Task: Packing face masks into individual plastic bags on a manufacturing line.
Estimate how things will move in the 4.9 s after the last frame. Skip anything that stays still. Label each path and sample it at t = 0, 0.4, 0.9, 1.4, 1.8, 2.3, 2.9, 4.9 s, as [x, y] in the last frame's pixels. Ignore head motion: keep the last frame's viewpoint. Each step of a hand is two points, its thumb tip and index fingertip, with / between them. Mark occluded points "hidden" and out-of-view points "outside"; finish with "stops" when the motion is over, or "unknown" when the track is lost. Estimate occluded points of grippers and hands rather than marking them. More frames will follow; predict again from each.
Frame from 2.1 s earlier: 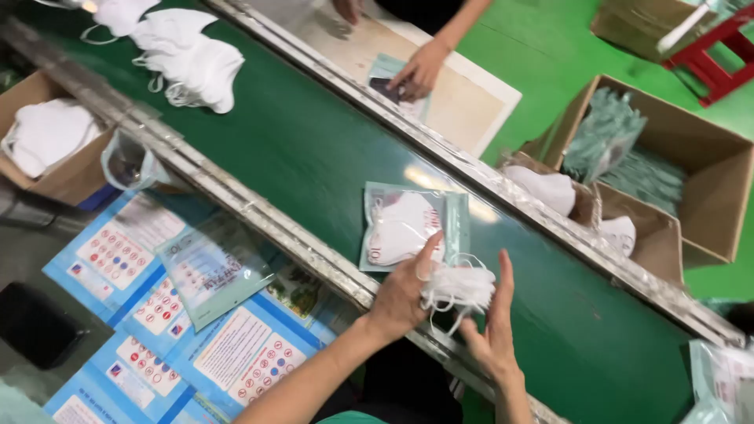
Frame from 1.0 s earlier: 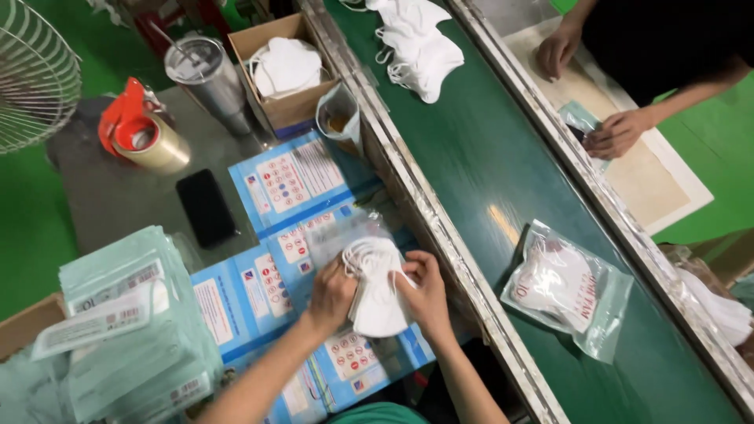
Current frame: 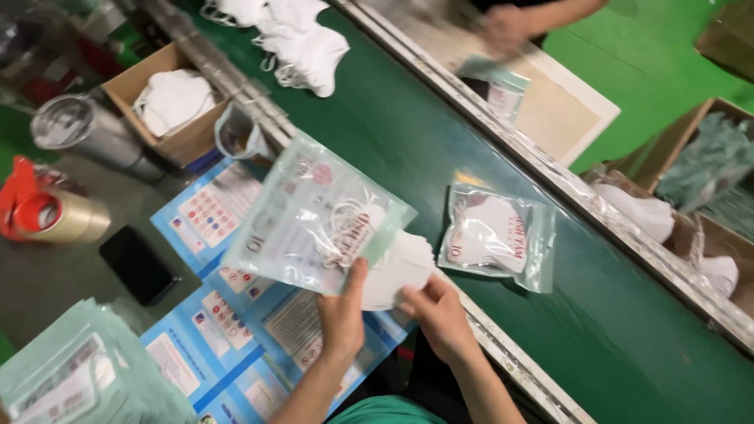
stack of white face masks: [383, 257] [407, 238] [443, 293] [444, 296] [440, 285] [672, 359] hidden hidden
green and clear plastic bag: [318, 218] [410, 236] [461, 291] [459, 291] [447, 274] [723, 368] hidden hidden
filled bag of face masks: [497, 237] [497, 237] [497, 237] [497, 237] [497, 237] [704, 364] hidden hidden
left hand: [362, 266]/[350, 245] [437, 338]/[427, 347] [411, 281]/[415, 269] [420, 275]/[421, 274] [414, 246]/[415, 240] [517, 303]/[521, 259] [465, 286]/[476, 277] [273, 340]/[268, 319]
right hand: [416, 280]/[408, 269] [443, 281]/[431, 276] [503, 290]/[540, 268] [481, 282]/[483, 286] [462, 307]/[471, 262] [719, 389]/outside outside unknown

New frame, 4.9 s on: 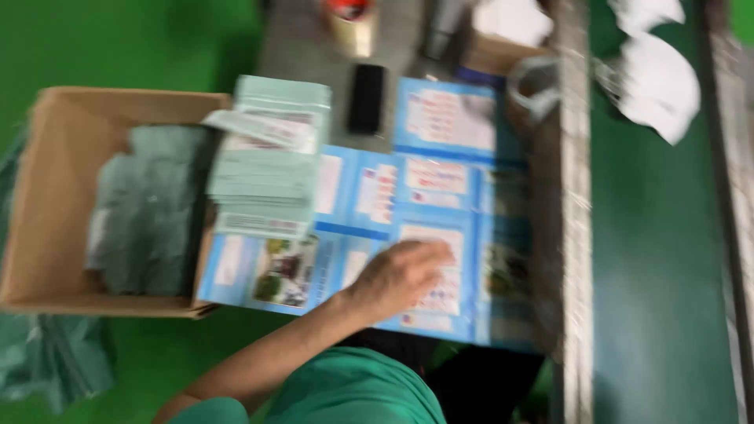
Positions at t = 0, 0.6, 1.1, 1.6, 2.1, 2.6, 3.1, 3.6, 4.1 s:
stack of empty green plastic bags: [271, 153] [274, 185] [267, 191] [278, 192] [352, 243] [389, 258] [391, 251] [465, 221] [471, 217]
left hand: [430, 274]/[441, 256] [234, 175]/[228, 175] [229, 188]/[226, 184] [250, 201]/[253, 176] [348, 232]/[350, 221] [391, 242]/[394, 231] [363, 251]/[369, 241] [443, 225]/[441, 212] [443, 203]/[430, 177]

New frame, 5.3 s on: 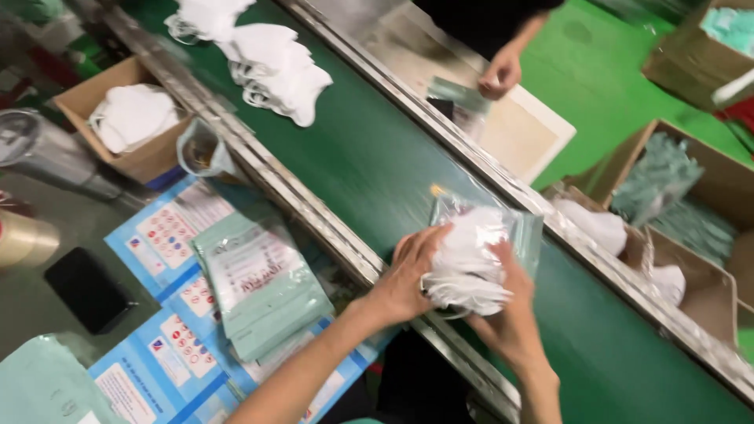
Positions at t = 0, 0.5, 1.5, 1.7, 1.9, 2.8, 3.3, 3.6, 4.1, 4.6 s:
stack of white face masks: [468, 265] [426, 253] [373, 222] [362, 221] [360, 206] [462, 253] [361, 268] [306, 300] [321, 298] [322, 272]
green and clear plastic bag: hidden hidden hidden hidden hidden hidden [268, 264] [254, 270] [281, 242] [282, 227]
filled bag of face masks: [501, 230] [501, 230] [474, 242] [602, 277] outside hidden hidden hidden hidden hidden
left hand: [441, 286]/[442, 240] [422, 287]/[396, 207] [378, 251]/[377, 235] [373, 250]/[372, 231] [379, 234]/[376, 218] [424, 285]/[418, 244] [281, 294]/[283, 288] [273, 302]/[278, 289] [304, 315]/[289, 308] [301, 285]/[299, 271]
right hand: [462, 305]/[504, 240] [444, 283]/[451, 240] [458, 280]/[473, 226] [606, 330]/[610, 290] outside [479, 269]/[484, 248] [378, 260]/[380, 244] [313, 285]/[316, 269] [341, 280]/[345, 264] [353, 290]/[347, 288]

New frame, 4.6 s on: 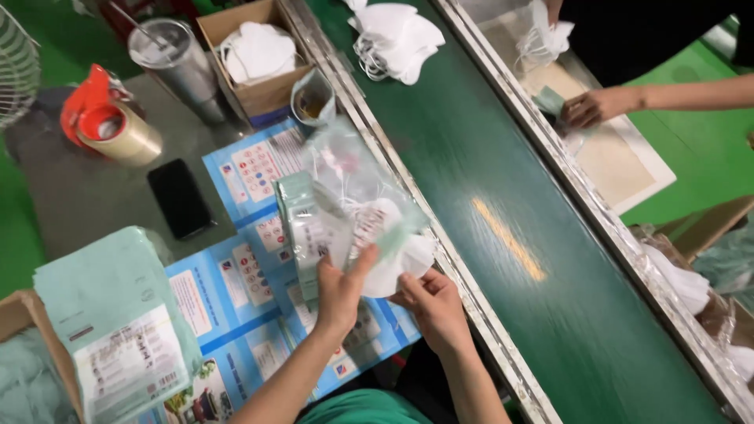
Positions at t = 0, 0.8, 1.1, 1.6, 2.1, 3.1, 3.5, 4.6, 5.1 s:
stack of white face masks: [386, 247] [406, 287] [407, 310] [351, 253] [250, 153] stops
green and clear plastic bag: [359, 194] [411, 279] [412, 294] [351, 241] [248, 153] stops
stack of white face masks: [395, 41] [395, 41] [395, 41] [395, 41] [398, 38] [529, 248] [503, 247] [394, 267] [405, 223]
green and clear plastic bag: hidden hidden hidden hidden hidden hidden [334, 239] [367, 221] [402, 220]
left hand: [373, 253]/[370, 239] [374, 267]/[375, 261] [366, 258]/[369, 266] [319, 228]/[318, 223] [335, 183]/[316, 148] [501, 272]/[512, 210] [356, 271]/[357, 264] [391, 260]/[382, 241] [436, 287]/[437, 267]
right hand: [415, 272]/[408, 269] [456, 274]/[468, 253] [468, 260]/[464, 265] [376, 218]/[381, 202] [398, 64]/[385, 47] [514, 276]/[548, 235] [518, 254]/[513, 242] [417, 260]/[434, 239] [454, 262]/[445, 253]

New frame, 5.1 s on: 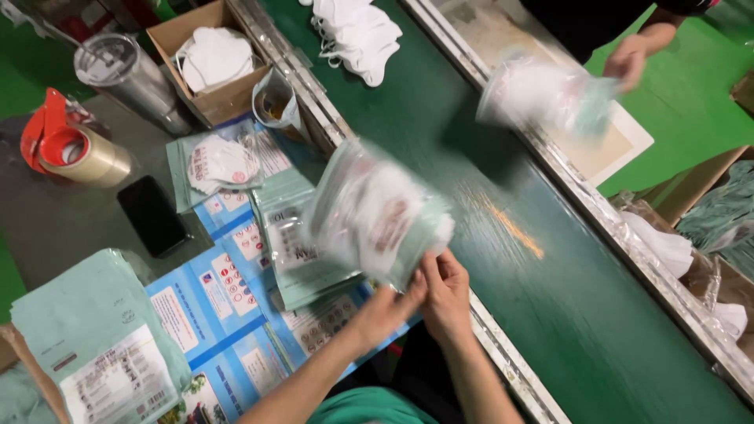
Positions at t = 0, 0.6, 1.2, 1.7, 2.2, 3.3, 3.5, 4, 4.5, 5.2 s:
stack of white face masks: [383, 218] [410, 291] [415, 293] [253, 155] [238, 154] stops
green and clear plastic bag: [379, 216] [410, 287] [417, 281] [240, 154] [229, 151] stops
filled bag of face masks: [548, 97] [548, 97] [548, 97] [487, 145] hidden hidden hidden hidden hidden hidden
stack of white face masks: [357, 38] [357, 38] [357, 38] [357, 38] [357, 38] [517, 241] [524, 252] [529, 259] [353, 282] [368, 256]
green and clear plastic bag: hidden hidden hidden hidden hidden hidden hidden [313, 240] [305, 234] [341, 216]
left hand: [417, 281]/[418, 259] [416, 288]/[418, 275] [381, 270]/[376, 265] [202, 201]/[202, 197] [373, 172]/[343, 135] [488, 262]/[488, 191] [502, 288]/[503, 207] [363, 274]/[363, 267] [324, 271]/[325, 268] [368, 260]/[362, 241]
right hand: [435, 252]/[426, 244] [434, 305]/[437, 298] [474, 248]/[471, 244] [480, 194]/[488, 160] [617, 321]/[642, 278] [507, 263]/[565, 201] [501, 278]/[573, 226] [537, 256]/[538, 245] [365, 266]/[370, 257] [398, 250]/[416, 233]

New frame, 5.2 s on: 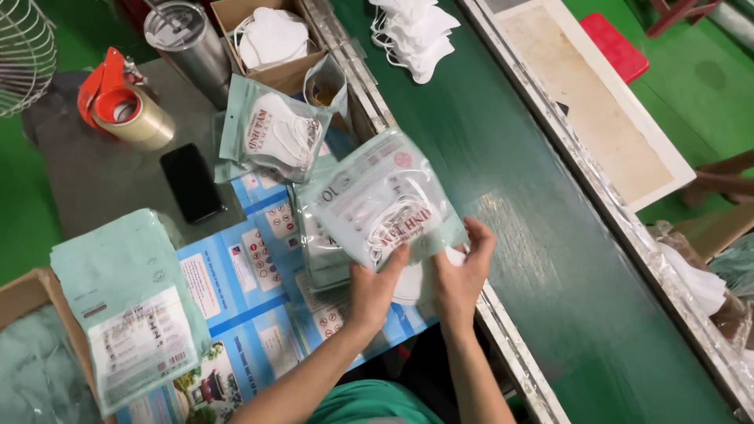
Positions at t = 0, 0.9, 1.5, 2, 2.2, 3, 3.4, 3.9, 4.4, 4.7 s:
stack of white face masks: [401, 245] [417, 276] [421, 298] [262, 190] [230, 156] stops
green and clear plastic bag: [379, 203] [417, 272] [424, 284] [252, 185] [222, 158] stops
stack of white face masks: [415, 35] [415, 35] [415, 35] [415, 35] [405, 4] [533, 256] [571, 249] [380, 270] [395, 258] [393, 242]
green and clear plastic bag: hidden hidden hidden hidden hidden hidden [349, 228] [338, 218] [401, 213] [367, 203]
left hand: [405, 247]/[399, 229] [438, 273]/[439, 262] [387, 248]/[388, 254] [211, 201]/[223, 193] [242, 198]/[203, 188] [510, 261]/[525, 198] [423, 260]/[426, 235] [354, 254]/[356, 248] [363, 258]/[344, 236] [383, 241]/[381, 227]
right hand: [435, 242]/[455, 228] [450, 285]/[446, 275] [472, 245]/[471, 239] [394, 113]/[384, 48] [411, 44]/outside [524, 275]/[579, 224] [579, 259]/[572, 251] [393, 259]/[393, 249] [419, 245]/[422, 233] [422, 252]/[424, 237]

